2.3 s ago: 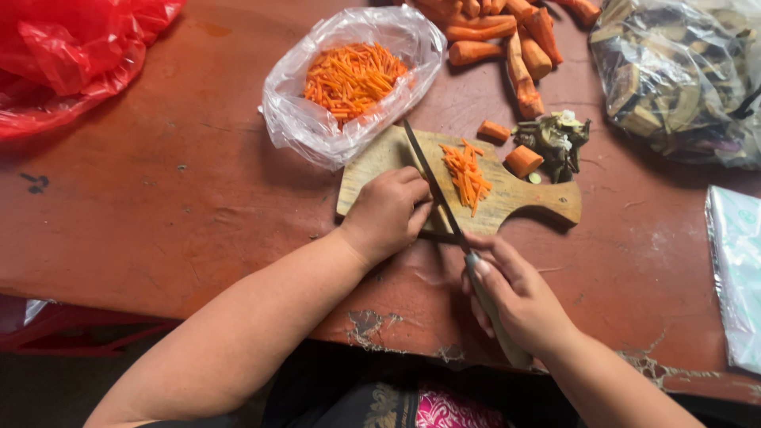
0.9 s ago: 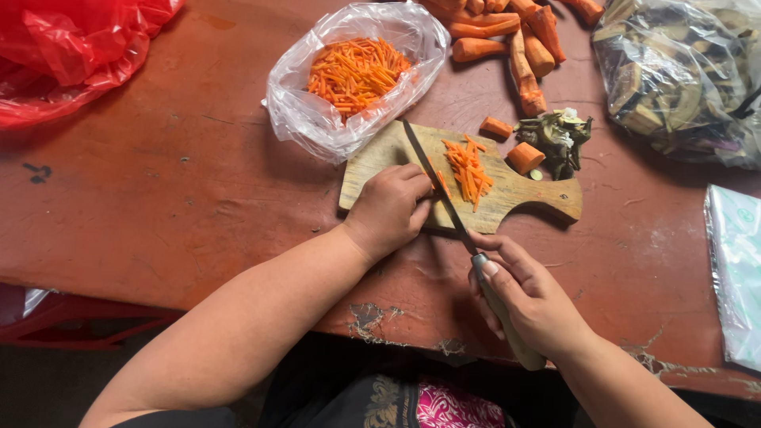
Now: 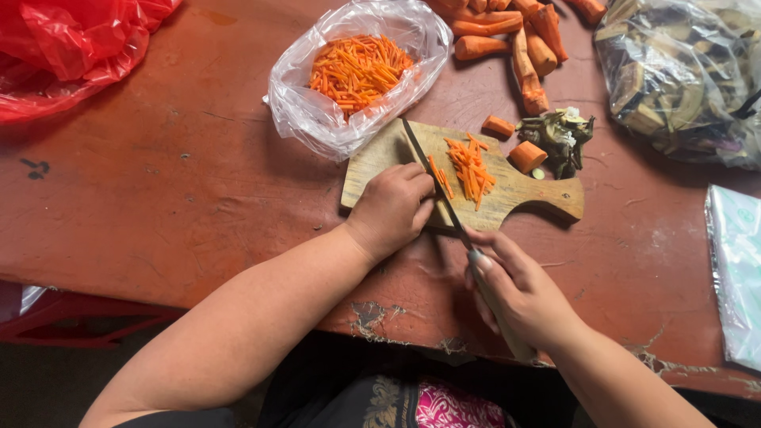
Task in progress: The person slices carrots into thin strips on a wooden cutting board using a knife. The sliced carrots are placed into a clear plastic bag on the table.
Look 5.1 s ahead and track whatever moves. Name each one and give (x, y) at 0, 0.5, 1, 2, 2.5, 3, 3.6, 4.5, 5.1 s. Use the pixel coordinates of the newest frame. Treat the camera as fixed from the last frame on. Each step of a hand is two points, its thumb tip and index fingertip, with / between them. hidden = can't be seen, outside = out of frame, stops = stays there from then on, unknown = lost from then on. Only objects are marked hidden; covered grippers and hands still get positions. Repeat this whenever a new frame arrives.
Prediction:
knife with wooden handle: (466, 241) (467, 239) (459, 225) (459, 231) (455, 225) (499, 232) (510, 232) (585, 242) (582, 241)
bunch of thin carrot strips: (471, 168) (471, 168) (471, 168) (471, 168) (471, 168) (471, 168) (471, 168) (471, 168) (464, 182)
left hand: (431, 200)/(427, 192) (430, 203)/(426, 193) (434, 204)/(427, 195) (426, 204)/(422, 192) (430, 200)/(424, 191) (427, 176)/(436, 158) (441, 189)/(432, 176) (412, 161)/(437, 130) (447, 212)/(473, 154)
right hand: (482, 262)/(463, 236) (485, 262)/(464, 237) (476, 242)/(457, 220) (481, 253)/(459, 229) (473, 242)/(454, 219) (532, 249)/(503, 224) (529, 266)/(516, 229) (594, 277)/(588, 237) (593, 277)/(588, 240)

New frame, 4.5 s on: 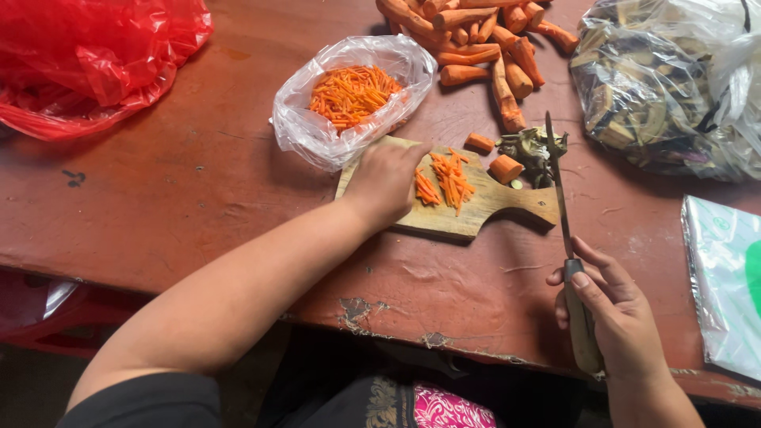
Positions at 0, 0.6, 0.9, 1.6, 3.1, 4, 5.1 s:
bunch of thin carrot strips: (449, 180) (448, 190) (453, 194) (449, 195) hidden hidden hidden
few thin carrot strips: hidden hidden hidden hidden (446, 197) (469, 198) hidden
left hand: (406, 177)/(428, 148) (439, 222)/(462, 169) (457, 219)/(471, 187) (455, 189)/(444, 181) (417, 184)/(420, 181) (464, 188)/(454, 186) (472, 159)/(468, 170)

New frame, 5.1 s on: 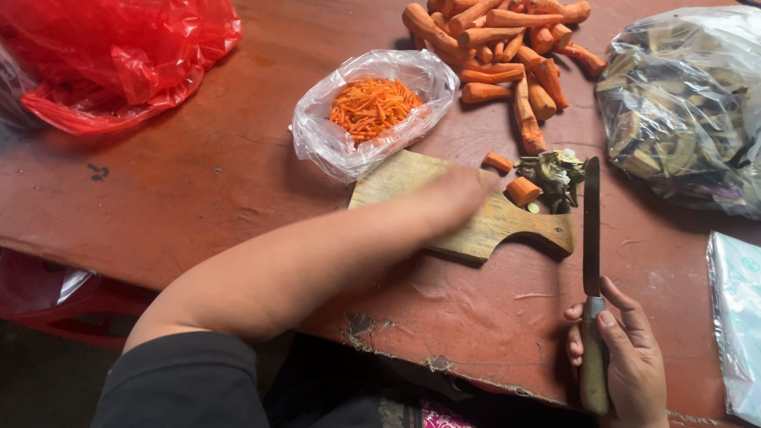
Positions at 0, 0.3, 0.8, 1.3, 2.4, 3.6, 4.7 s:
knife with wooden handle: (592, 284) (593, 287) (592, 287) (589, 286) (585, 285) (583, 290) (506, 279)
wooden cutting board: (452, 208) (452, 208) (452, 215) (446, 236) (457, 228) stops
small carrot piece: (498, 163) (498, 163) (498, 163) (498, 163) (498, 163) (454, 200) (462, 219)
left hand: (494, 184)/(490, 194) (386, 83)/(391, 80) (441, 147)/(450, 140) (435, 159)/(446, 155) (414, 105)/(413, 90) (436, 212)/(461, 188) (463, 238)/(462, 213)
right hand: (604, 316)/(602, 278) (606, 319)/(602, 281) (605, 319)/(602, 280) (604, 320)/(599, 281) (600, 319)/(596, 280) (595, 323)/(590, 286) (526, 304)/(510, 267)

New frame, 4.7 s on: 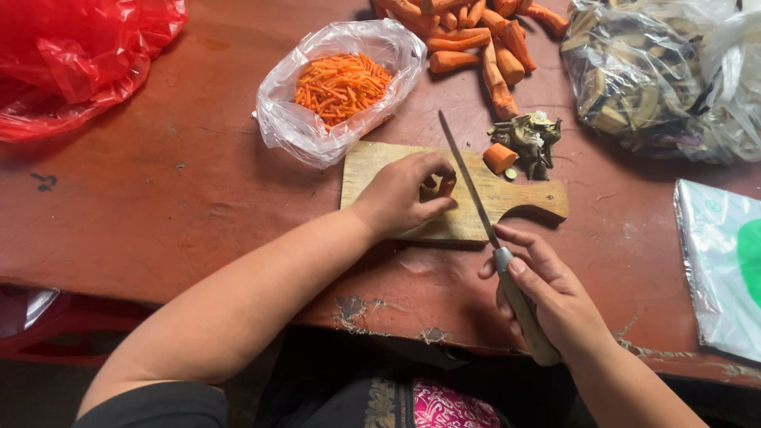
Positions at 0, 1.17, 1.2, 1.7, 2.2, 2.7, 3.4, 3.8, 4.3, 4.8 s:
knife with wooden handle: (493, 239) (491, 268) (490, 268) (496, 268) (482, 252) (479, 242) (467, 238) (483, 239) (473, 235) (476, 228)
left hand: (448, 204)/(444, 179) (437, 190)/(434, 189) stops
right hand: (514, 261)/(496, 227) (514, 301)/(493, 270) (514, 302)/(493, 270) (520, 298)/(494, 269) (503, 280)/(484, 257) (501, 268)/(484, 245) (484, 259)/(469, 241) (508, 265)/(487, 240) (494, 259)/(477, 238) (500, 251)/(480, 228)

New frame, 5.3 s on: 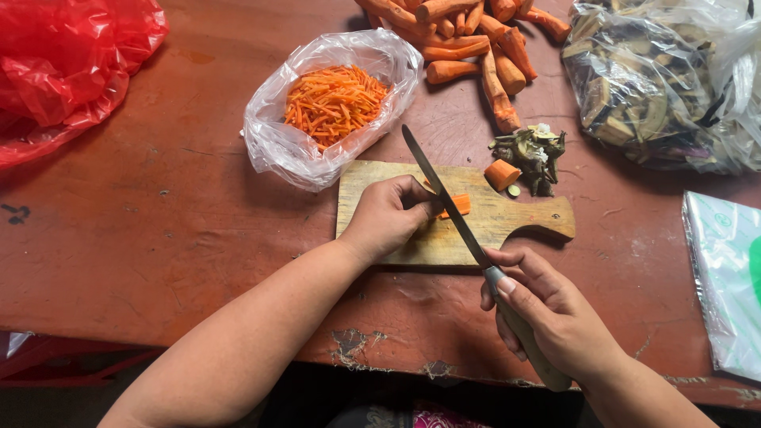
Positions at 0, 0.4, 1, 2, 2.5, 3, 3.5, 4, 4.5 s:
knife with wooden handle: (480, 257) (474, 244) (457, 226) (463, 238) (488, 235) (522, 251) (521, 260) stops
small carrot piece: (435, 203) (435, 201) (440, 202) (441, 205) (435, 190) (424, 192) (454, 204) (469, 209) (412, 190)
left hand: (442, 204)/(434, 206) (441, 204)/(433, 206) (443, 207)/(437, 203) (447, 217)/(438, 199) (439, 196)/(439, 170) (421, 193)/(428, 170) (449, 217)/(452, 201) (455, 221)/(480, 184) (401, 190)/(407, 177)
right hand: (507, 282)/(482, 256) (495, 265)/(473, 244) (473, 244)/(455, 226) (488, 256)/(467, 238) (522, 255)/(495, 232) (553, 279)/(530, 247) (549, 285)/(526, 255) stops

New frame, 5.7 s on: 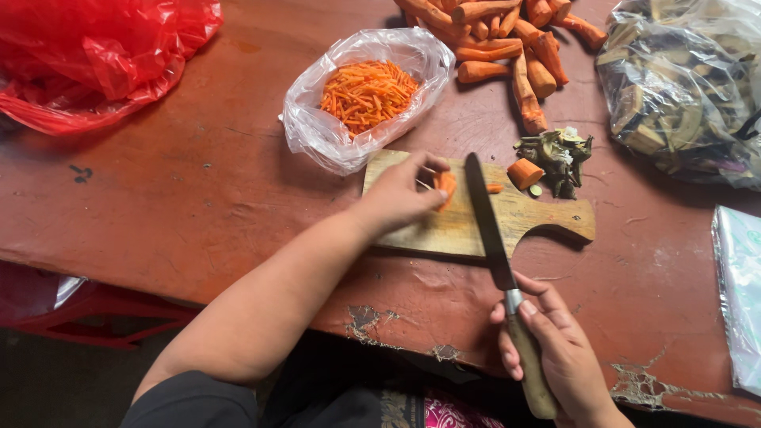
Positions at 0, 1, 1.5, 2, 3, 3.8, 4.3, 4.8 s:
knife with wooden handle: (504, 282) (484, 276) (487, 275) (487, 276) hidden hidden (469, 261) (475, 267)
left hand: (444, 196)/(445, 171) (442, 215)/(446, 156) (443, 218)/(438, 180) (446, 215)/(443, 197) (455, 228)/(455, 216) (451, 228)/(452, 212) (421, 209)/(427, 193) (432, 207)/(430, 199)
right hand: (528, 305)/(508, 276) (504, 303)/(487, 273) (505, 301)/(489, 273) (508, 309)/(491, 275) unknown

